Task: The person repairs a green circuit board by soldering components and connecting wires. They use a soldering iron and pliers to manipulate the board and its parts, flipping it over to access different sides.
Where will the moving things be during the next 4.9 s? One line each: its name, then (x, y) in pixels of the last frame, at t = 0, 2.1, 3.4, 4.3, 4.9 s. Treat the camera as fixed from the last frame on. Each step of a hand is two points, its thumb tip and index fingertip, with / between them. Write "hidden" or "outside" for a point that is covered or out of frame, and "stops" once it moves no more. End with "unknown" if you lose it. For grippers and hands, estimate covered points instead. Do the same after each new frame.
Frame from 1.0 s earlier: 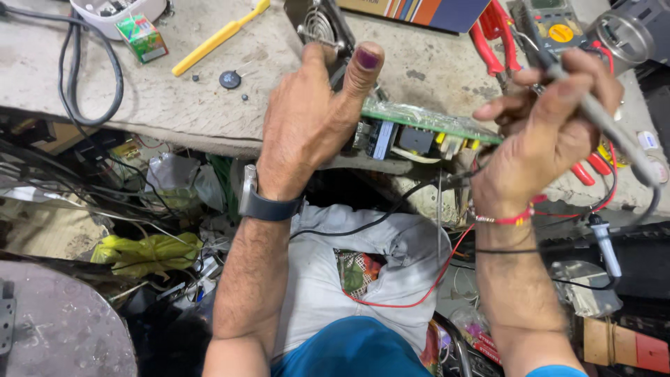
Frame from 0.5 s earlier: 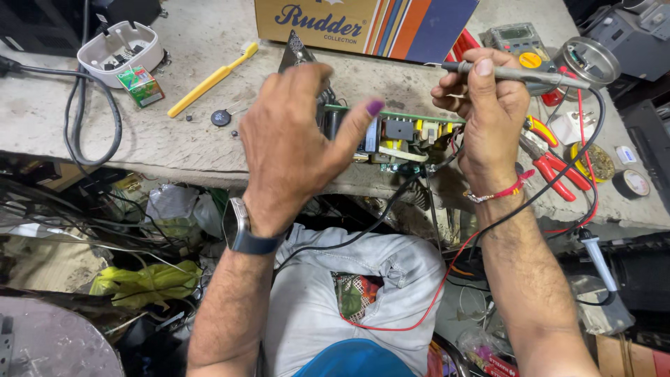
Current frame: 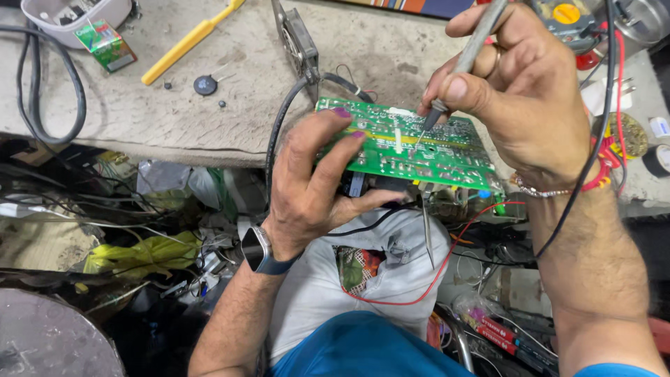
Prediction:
green circuit board assembly: (403, 147) (421, 62) (408, 65) (407, 66) (409, 58)
left hand: (396, 192)/(357, 136) outside outside outside outside
right hand: (451, 86)/(459, 41) outside (517, 11)/outside (517, 122)/(516, 94) (548, 109)/(576, 88)

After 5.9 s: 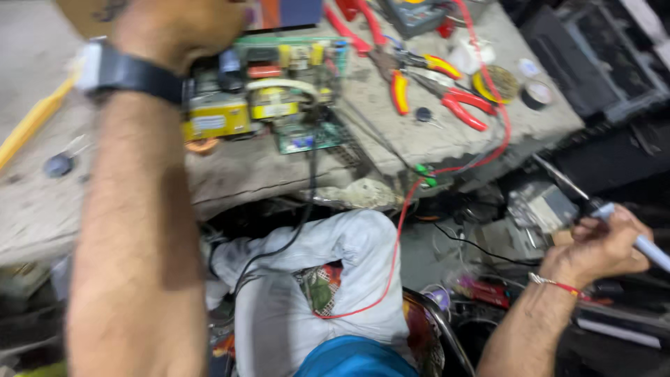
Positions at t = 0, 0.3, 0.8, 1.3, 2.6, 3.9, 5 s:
green circuit board assembly: (267, 92) (267, 83) (266, 85) (289, 71) (308, 71) (302, 76) (285, 73)
grey-blue soldering iron: (607, 213) outside (637, 80) (530, 113) (346, 119) (342, 127) (338, 123)
left hand: (243, 8)/(237, 5) (249, 4)/outside (253, 7)/outside outside outside outside (291, 30)/(255, 8)
right hand: (632, 217)/(623, 211) outside (623, 69)/(622, 75) (556, 137)/(577, 118) (358, 126)/(378, 100) (363, 137)/(381, 111) (344, 127)/(368, 110)

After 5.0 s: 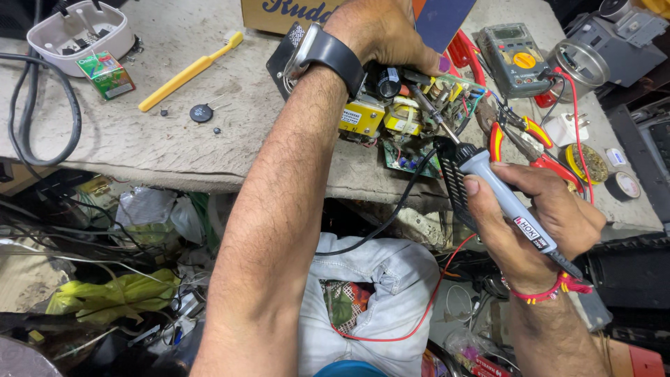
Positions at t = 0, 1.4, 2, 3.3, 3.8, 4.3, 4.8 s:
grey-blue soldering iron: (486, 176) (488, 176) (489, 174) (493, 170) (495, 169) (498, 171) (593, 215)
left hand: (434, 74)/(405, 45) (438, 71)/(414, 41) (439, 69)/(410, 41) (440, 66)/(413, 39) (440, 67)/(419, 33) (442, 64)/(416, 42) (439, 66)/(410, 43)
right hand: (475, 178)/(504, 171) (475, 179)/(507, 166) (477, 177)/(507, 165) (484, 177)/(514, 163) (485, 175)/(514, 163) (488, 183)/(518, 168) (584, 231)/(606, 222)

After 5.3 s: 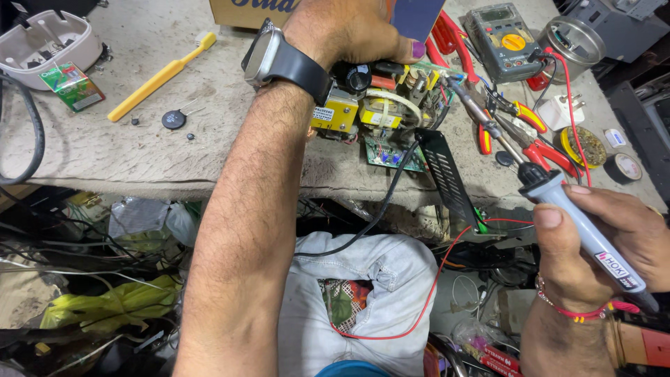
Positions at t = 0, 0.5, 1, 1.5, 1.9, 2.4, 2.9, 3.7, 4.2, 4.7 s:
grey-blue soldering iron: (555, 199) (482, 160) (477, 157) (473, 158) (474, 157) (475, 152) (475, 153) (477, 157) (493, 172) (614, 230)
right hand: (550, 212)/(562, 188) (475, 170)/(502, 152) (470, 167)/(496, 148) (463, 165)/(492, 146) (462, 165)/(491, 144) (463, 162)/(493, 142) (467, 163)/(496, 145) (467, 163)/(499, 148) (483, 183)/(517, 164) (605, 254)/(619, 237)

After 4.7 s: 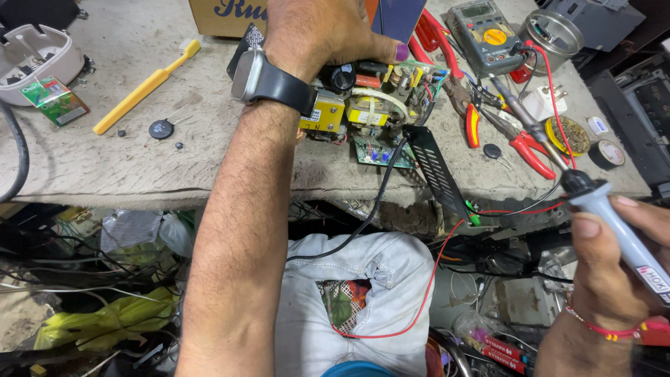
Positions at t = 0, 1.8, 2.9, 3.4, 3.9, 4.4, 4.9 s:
green circuit board assembly: (368, 99) (325, 106) (308, 171) (325, 188) (333, 207) (339, 209) (328, 176)
grey test probe with black lead: hidden hidden (305, 80) (292, 102) (264, 128) (281, 117) (330, 83)
grey-blue soldering iron: (597, 207) (602, 290) hidden hidden hidden hidden hidden
left hand: (400, 58)/(359, 18) (316, 30)/(304, 24) (280, 147)/(236, 102) (320, 225)/(252, 163) (316, 228)/(263, 174) (314, 224)/(261, 180) (311, 191)/(231, 76)
right hand: (591, 231)/(602, 214) (625, 287)/(619, 291) (290, 141)/(285, 120) (266, 164)/(293, 158) (293, 193)/(318, 175) (296, 180)/(320, 163) (352, 128)/(345, 124)

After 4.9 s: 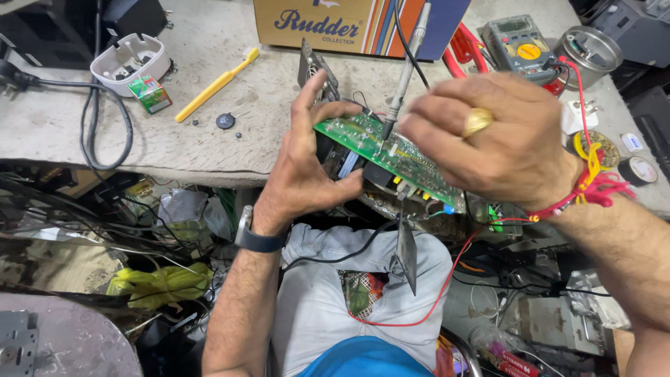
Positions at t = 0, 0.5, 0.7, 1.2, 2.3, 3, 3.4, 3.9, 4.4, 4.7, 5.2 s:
green circuit board assembly: (387, 157) (401, 141) (427, 127) (426, 157) (442, 109) (453, 197) (455, 149) (446, 135) (445, 137) (428, 143) (425, 152)
grey test probe with black lead: (404, 75) (559, 45) (590, 71) hidden hidden hidden hidden hidden hidden hidden hidden
left hand: (369, 170)/(321, 65) (379, 140)/outside (410, 138)/outside (399, 158)/(466, 97) (443, 114)/(471, 77) (510, 110)/(467, 100) (456, 110)/(426, 69) (425, 92)/(413, 58) (366, 52)/(346, 77) (343, 75)/(316, 97) (345, 100)/(329, 96)
right hand: (417, 115)/(412, 111) (444, 126)/(421, 111) (460, 141)/(442, 122) (437, 174)/(441, 158) (504, 169)/(494, 167) (493, 256)/(494, 254) (523, 174)/(519, 182) (520, 152)/(516, 161) (522, 141)/(513, 152) (504, 134)/(496, 146) (501, 136)/(497, 148)

